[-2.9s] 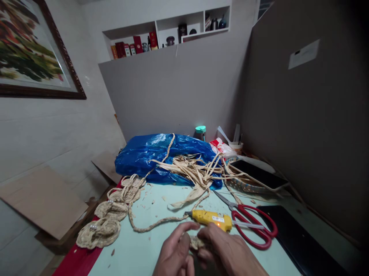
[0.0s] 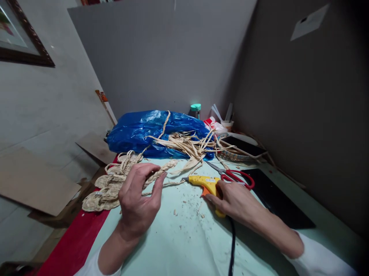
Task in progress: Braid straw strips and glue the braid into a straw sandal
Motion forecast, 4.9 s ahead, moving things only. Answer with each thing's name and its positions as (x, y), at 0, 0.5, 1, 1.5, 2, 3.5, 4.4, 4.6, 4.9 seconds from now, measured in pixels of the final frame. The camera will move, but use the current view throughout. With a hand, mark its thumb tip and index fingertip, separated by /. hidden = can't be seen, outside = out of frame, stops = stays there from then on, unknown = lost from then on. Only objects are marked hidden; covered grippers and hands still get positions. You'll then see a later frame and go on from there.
small woven straw sandal sole: (160, 172) (150, 171) (161, 189) (170, 198) (171, 197) (170, 194) (166, 189) (165, 188) (164, 187)
yellow hot glue gun: (209, 186) (208, 188) (191, 166) (203, 176) (199, 179) (201, 177) (212, 179) (209, 178) (204, 175)
left hand: (163, 177)/(163, 169) (151, 167)/(150, 168) (161, 186)/(160, 178) (170, 196)/(167, 190) (171, 196)/(168, 189) (170, 193)/(166, 187) (166, 187)/(164, 183) stops
right hand: (207, 193)/(221, 200) (222, 194)/(219, 196) (217, 175)/(209, 184) (222, 189)/(216, 192) (217, 189)/(216, 198) (220, 198)/(218, 201) (230, 201)/(222, 198) unknown

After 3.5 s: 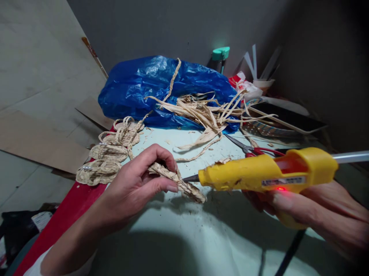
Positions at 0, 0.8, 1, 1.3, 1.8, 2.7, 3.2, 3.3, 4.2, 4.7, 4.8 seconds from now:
small woven straw sandal sole: (178, 182) (172, 175) (170, 173) (169, 171) (164, 168) (158, 161) (158, 159) (161, 160) (146, 145) (119, 125) (123, 123)
yellow hot glue gun: (272, 177) (276, 175) (278, 175) (281, 175) (286, 176) (295, 177) (304, 178) (314, 177) (260, 171) (228, 201) (228, 198)
left hand: (178, 179)/(172, 171) (172, 171)/(169, 165) (170, 169)/(167, 163) (168, 168)/(166, 162) (164, 166)/(161, 158) (158, 159)/(151, 150) (159, 156)/(151, 148) (162, 157)/(154, 149) (147, 140)/(136, 136) (114, 126)/(109, 120) (118, 127)/(113, 122)
right hand: (264, 196)/(252, 195) (276, 198)/(251, 186) unknown

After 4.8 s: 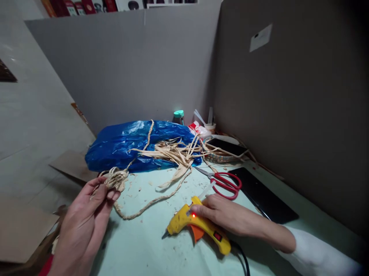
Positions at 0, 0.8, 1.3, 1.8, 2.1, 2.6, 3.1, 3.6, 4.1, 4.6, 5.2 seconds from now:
small woven straw sandal sole: (115, 179) (126, 190) (125, 188) (127, 190) (129, 190) (128, 191) (130, 191) (131, 193) (126, 191) (132, 193) (139, 202)
long braided straw rope: (157, 200) (166, 196) (161, 154) (177, 195) (182, 179) (193, 111) (198, 180) (203, 181) (195, 199) (184, 197) (186, 198)
left hand: (112, 183)/(108, 179) (122, 186)/(123, 182) (118, 188)/(118, 180) (123, 187)/(124, 180) (125, 186)/(125, 181) (125, 187)/(125, 182) (127, 187)/(125, 181) (128, 188)/(125, 179) (123, 187)/(121, 178) (129, 189)/(127, 180) (135, 193)/(133, 183)
right hand: (193, 209)/(206, 227) (190, 176)/(186, 178) (193, 133)/(189, 136) (203, 157)/(192, 166) (206, 120)/(192, 119) (220, 101)/(214, 94) (205, 111)/(204, 109) (201, 117)/(202, 114) (204, 147)/(203, 147) (168, 160)/(169, 154) (170, 156)/(177, 165)

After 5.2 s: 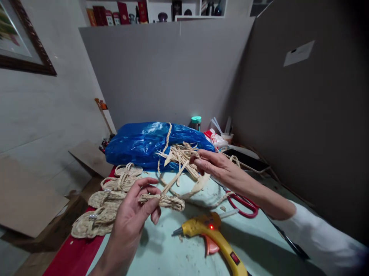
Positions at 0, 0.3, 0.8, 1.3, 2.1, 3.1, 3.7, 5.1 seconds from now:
small woven straw sandal sole: (162, 201) (170, 208) (177, 216) (184, 224) (193, 232) (197, 232) (198, 232) (190, 220)
long braided straw rope: (208, 206) (207, 207) (194, 200) (188, 199) (190, 201) (194, 203) (197, 204) (189, 200)
left hand: (160, 192)/(155, 181) (167, 199)/(163, 186) (175, 207)/(170, 192) (181, 216)/(180, 199) (186, 223)/(190, 207) (186, 228)/(197, 212) (188, 227)/(199, 217) (178, 214)/(185, 211)
right hand: (195, 161)/(199, 171) (207, 188)/(206, 198) (209, 199)/(197, 200) (209, 213)/(203, 217) (214, 227)/(214, 240) (212, 228)/(218, 243) (212, 224)/(214, 238) (201, 223)/(195, 218)

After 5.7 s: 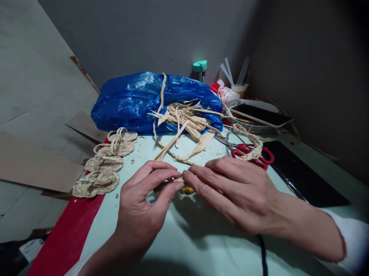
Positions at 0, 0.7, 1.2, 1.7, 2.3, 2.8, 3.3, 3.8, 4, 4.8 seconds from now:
small woven straw sandal sole: (179, 181) (181, 188) (181, 179) (190, 180) (190, 183) (184, 174) (170, 182) (176, 190) (178, 192) (179, 194)
long braided straw rope: (187, 162) (188, 163) (183, 160) (184, 161) (189, 160) (189, 158) (182, 158) (191, 162) (190, 161) (198, 162)
left hand: (175, 180)/(182, 179) (174, 179)/(181, 184) (162, 163)/(162, 159) (184, 186)/(188, 172) (178, 187)/(188, 174) (156, 167)/(159, 151) (172, 182)/(176, 178) (176, 186)/(185, 184) (178, 189)/(188, 187) (182, 190)/(192, 190)
right hand: (202, 191)/(188, 177) (197, 186)/(190, 184) (201, 176)/(194, 174) (202, 188)/(193, 179) (206, 185)/(194, 178) (207, 172)/(200, 170) (201, 194)/(195, 177) (200, 190)/(193, 185) (197, 190)/(190, 187) (206, 190)/(197, 196)

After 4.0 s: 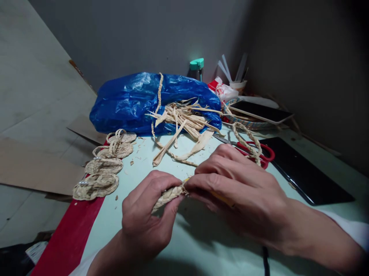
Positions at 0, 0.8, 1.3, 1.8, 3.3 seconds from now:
small woven straw sandal sole: (174, 193) (176, 195) (182, 195) (180, 192) (187, 184)
long braided straw rope: (186, 162) (194, 162) (194, 163) (187, 160) (185, 162)
left hand: (176, 190)/(184, 188) (180, 190)/(189, 191) (181, 195)/(191, 194) (183, 188)/(184, 185) (183, 187)/(191, 188)
right hand: (194, 191)/(186, 188) (202, 191)/(194, 197) (201, 188)/(196, 196) (199, 185)/(196, 185) (200, 181)/(194, 182)

